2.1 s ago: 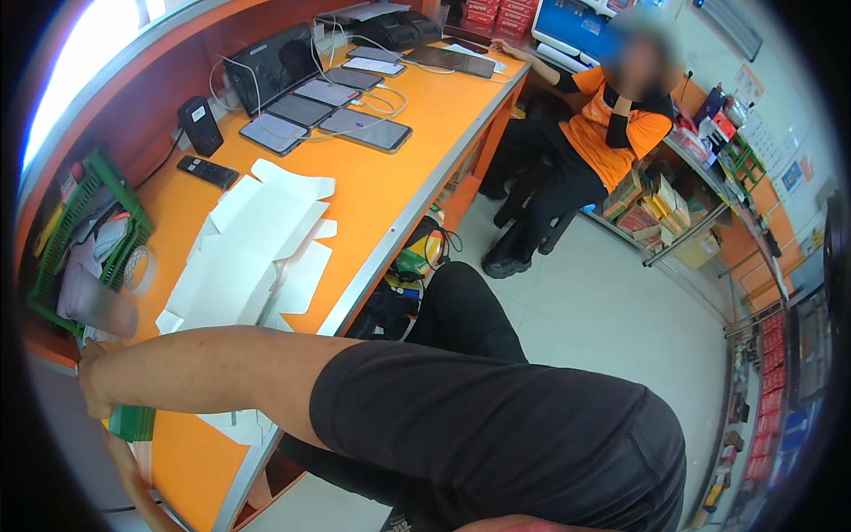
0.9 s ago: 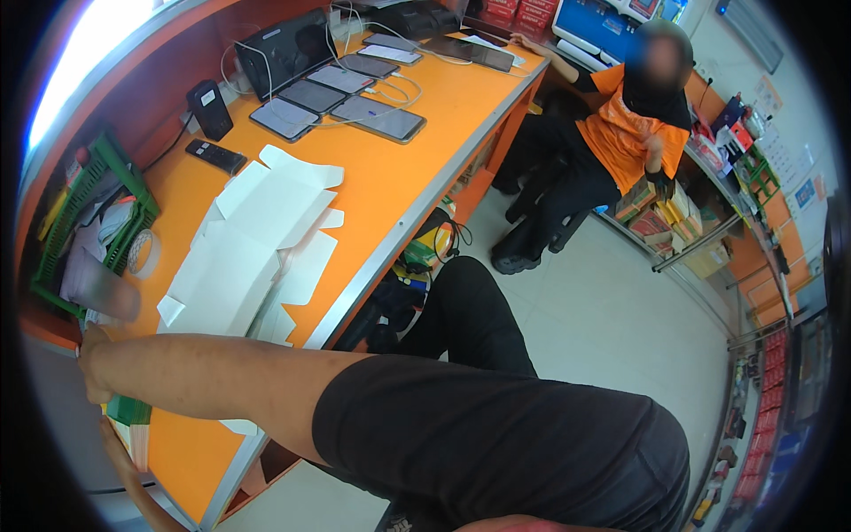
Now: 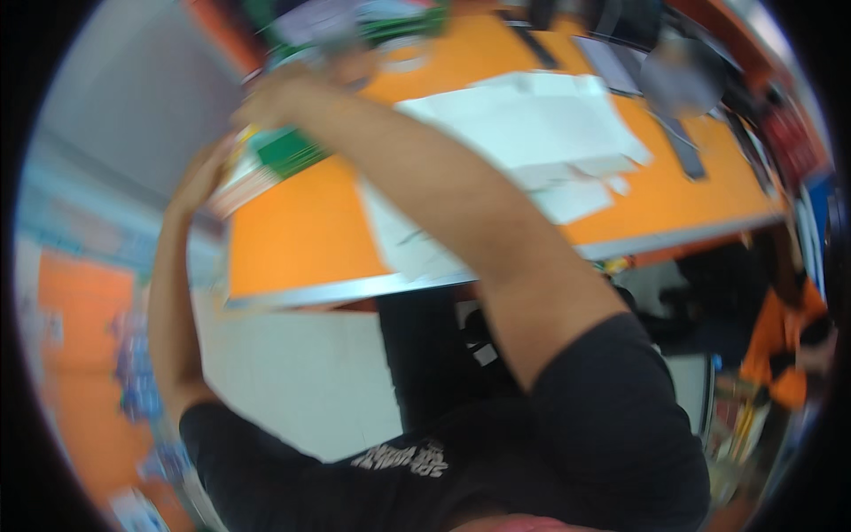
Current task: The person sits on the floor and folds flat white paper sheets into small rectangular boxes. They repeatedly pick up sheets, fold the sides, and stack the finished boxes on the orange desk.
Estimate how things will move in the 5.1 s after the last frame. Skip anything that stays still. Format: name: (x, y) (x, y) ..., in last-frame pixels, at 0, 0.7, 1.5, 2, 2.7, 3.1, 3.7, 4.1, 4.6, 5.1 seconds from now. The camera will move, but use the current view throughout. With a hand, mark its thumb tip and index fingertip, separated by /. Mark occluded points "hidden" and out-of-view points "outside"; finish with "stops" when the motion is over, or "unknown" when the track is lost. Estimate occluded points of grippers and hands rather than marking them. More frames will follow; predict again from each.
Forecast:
folded green and yellow paper box: (270, 146) (286, 135) (299, 122) (294, 123) (286, 104) stops
printed paper box sheet with white inside: hidden hidden hidden hidden (457, 146) (475, 122) (591, 153) (611, 380) (533, 316) (548, 316)
left hand: (234, 142)/(241, 134) (274, 164)/(255, 120) (267, 122)/(263, 119) (265, 120)/(265, 115) (234, 105)/(218, 94) (456, 101)/(412, 85) (440, 191)/(417, 163) (573, 387)/(565, 385) (463, 297)/(469, 298) (512, 290)/(516, 289)
right hand: (247, 118)/(260, 102) (260, 101)/(277, 75) (247, 88)/(266, 67) (245, 84)/(268, 60) (498, 153)/(495, 147) (474, 128)/(482, 126) (634, 206)/(647, 188) (608, 403)/(618, 404) (506, 311)/(507, 302) (538, 303)/(541, 299)

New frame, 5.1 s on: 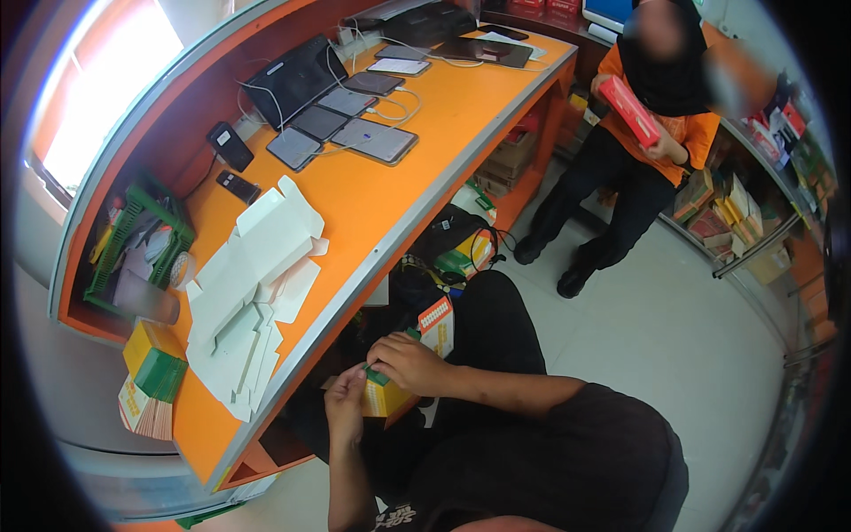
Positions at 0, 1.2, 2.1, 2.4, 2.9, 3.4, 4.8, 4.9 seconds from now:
printed paper box sheet with white inside: (403, 366) (389, 393) (397, 410) (416, 429) (415, 438) (418, 445) (395, 386) (397, 386)
left hand: (360, 371)/(368, 365) (354, 387)/(359, 381) (365, 404)/(376, 400) (401, 428)/(414, 419) (406, 431)/(421, 420) (412, 430)/(432, 425) (330, 362)/(327, 351) (330, 356)/(327, 344)
right hand: (375, 369)/(375, 363) (368, 381)/(368, 372) (388, 405)/(384, 398) (411, 425)/(405, 420) (415, 424)/(410, 417) (420, 428)/(412, 417) (363, 367)/(358, 341) (358, 365)/(354, 339)

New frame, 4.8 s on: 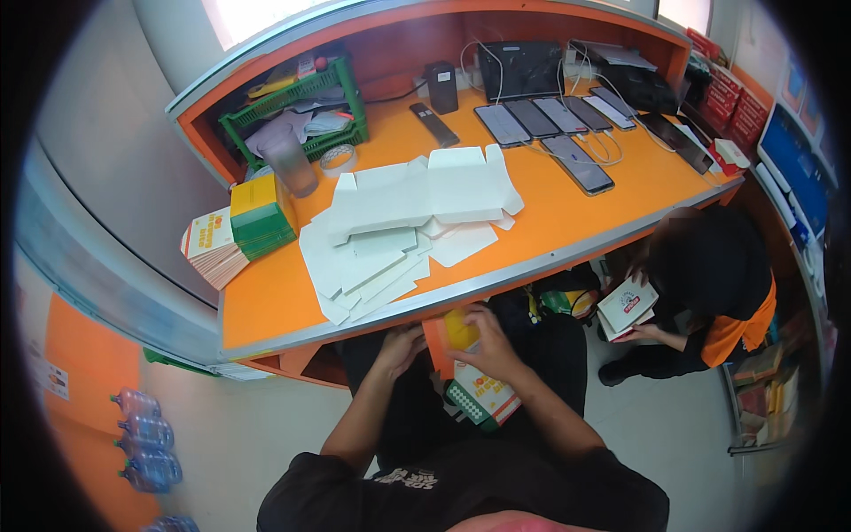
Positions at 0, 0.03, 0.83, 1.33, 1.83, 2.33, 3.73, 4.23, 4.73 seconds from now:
printed paper box sheet with white inside: (468, 372) (468, 373) (439, 328) (436, 333) (440, 343) (442, 333) (519, 318) (560, 324) (590, 337)
left hand: (424, 318)/(426, 308) (427, 313)/(429, 302) (422, 278)/(417, 270) (446, 297)/(438, 286) (437, 320)/(436, 314) (457, 332)/(456, 325) (529, 321)/(531, 312) (575, 333)/(577, 324) (615, 348)/(618, 336)
right hand: (457, 340)/(468, 316) (452, 336)/(463, 313) (453, 281)/(457, 271) (461, 293)/(461, 291) (457, 309)/(457, 312) (463, 321)/(460, 324) (539, 321)/(536, 313) (581, 335)/(579, 327) (620, 346)/(617, 343)

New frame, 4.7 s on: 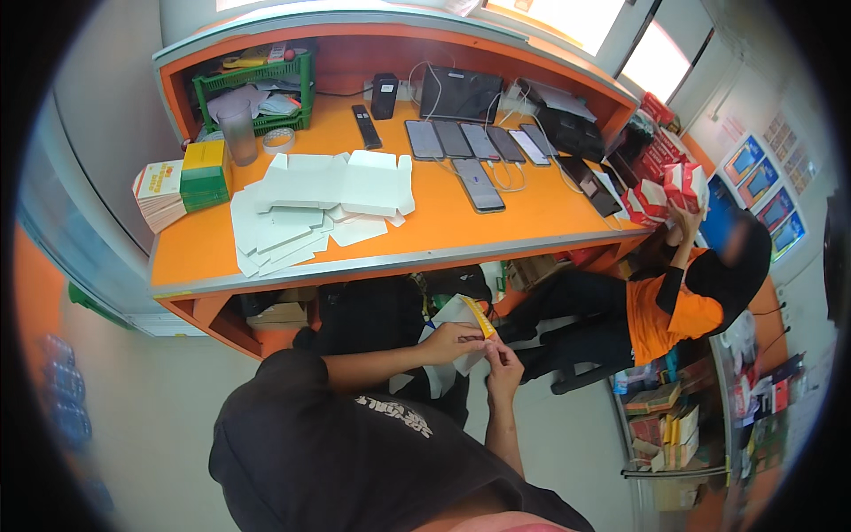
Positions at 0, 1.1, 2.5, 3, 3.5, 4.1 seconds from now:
printed paper box sheet with white inside: (461, 332) (349, 332) (358, 324) (348, 309) (396, 319) (357, 319)
left hand: (483, 345)/(488, 336) (364, 343)/(371, 333) (339, 268)/(344, 267) (336, 295)/(320, 287) (378, 336)/(365, 314) (362, 308)/(364, 312)
right hand: (490, 346)/(488, 343) (369, 345)/(369, 340) (385, 306)/(393, 296) (357, 327)/(358, 322) (373, 321)/(391, 321) (368, 336)/(373, 328)

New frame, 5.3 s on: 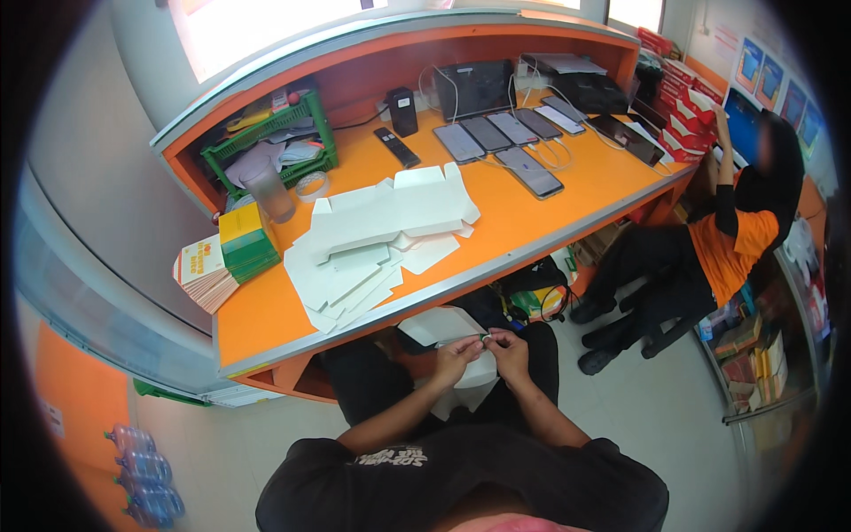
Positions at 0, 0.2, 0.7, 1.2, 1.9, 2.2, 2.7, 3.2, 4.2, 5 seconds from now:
printed paper box sheet with white inside: (455, 346) (457, 347) (456, 350) (448, 340) (463, 355) (449, 378) (456, 409) (452, 402) (441, 406) (432, 390)
left hand: (478, 342)/(481, 336) (481, 344)/(483, 337) (475, 345)/(475, 339) (472, 342)/(472, 335) (455, 396)/(471, 376) (445, 398)/(448, 385) (442, 406)/(442, 397) (436, 388)/(437, 389) (439, 404)/(441, 396) (444, 393)/(447, 395)
right hand: (486, 340)/(486, 339) (489, 342)/(489, 341) (485, 345)/(485, 343) (481, 346)/(478, 341) (470, 369)/(470, 362) (459, 365)/(454, 368) (460, 405)/(455, 398) (469, 396)/(463, 392) (450, 410)/(450, 406) (457, 401)/(450, 393)

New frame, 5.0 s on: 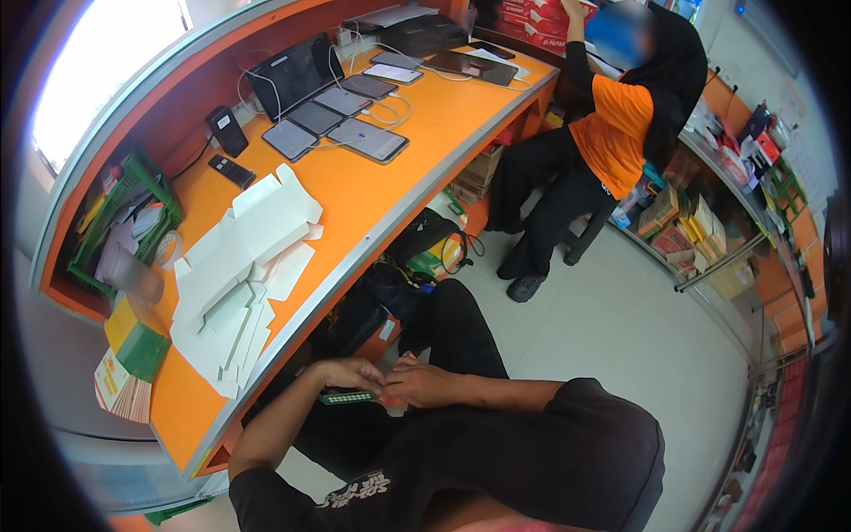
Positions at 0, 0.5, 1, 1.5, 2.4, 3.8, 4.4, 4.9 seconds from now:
printed paper box sheet with white inside: (368, 398) (365, 399) (374, 401) (375, 404) (374, 409) (391, 324) (364, 331) (391, 314)
left hand: (380, 394)/(386, 393) (379, 397)/(384, 398) (387, 395)/(393, 398) (391, 399)/(402, 398) (392, 398)/(399, 395) (384, 362)/(367, 330) (348, 357)/(365, 325) (368, 368)/(370, 343)
right hand: (395, 398)/(385, 394) (394, 400)/(383, 397) (403, 397)/(388, 395) (406, 395)/(393, 396) (409, 399)/(390, 395) (396, 330)/(391, 332) (396, 301)/(396, 308) (422, 285)/(415, 284)

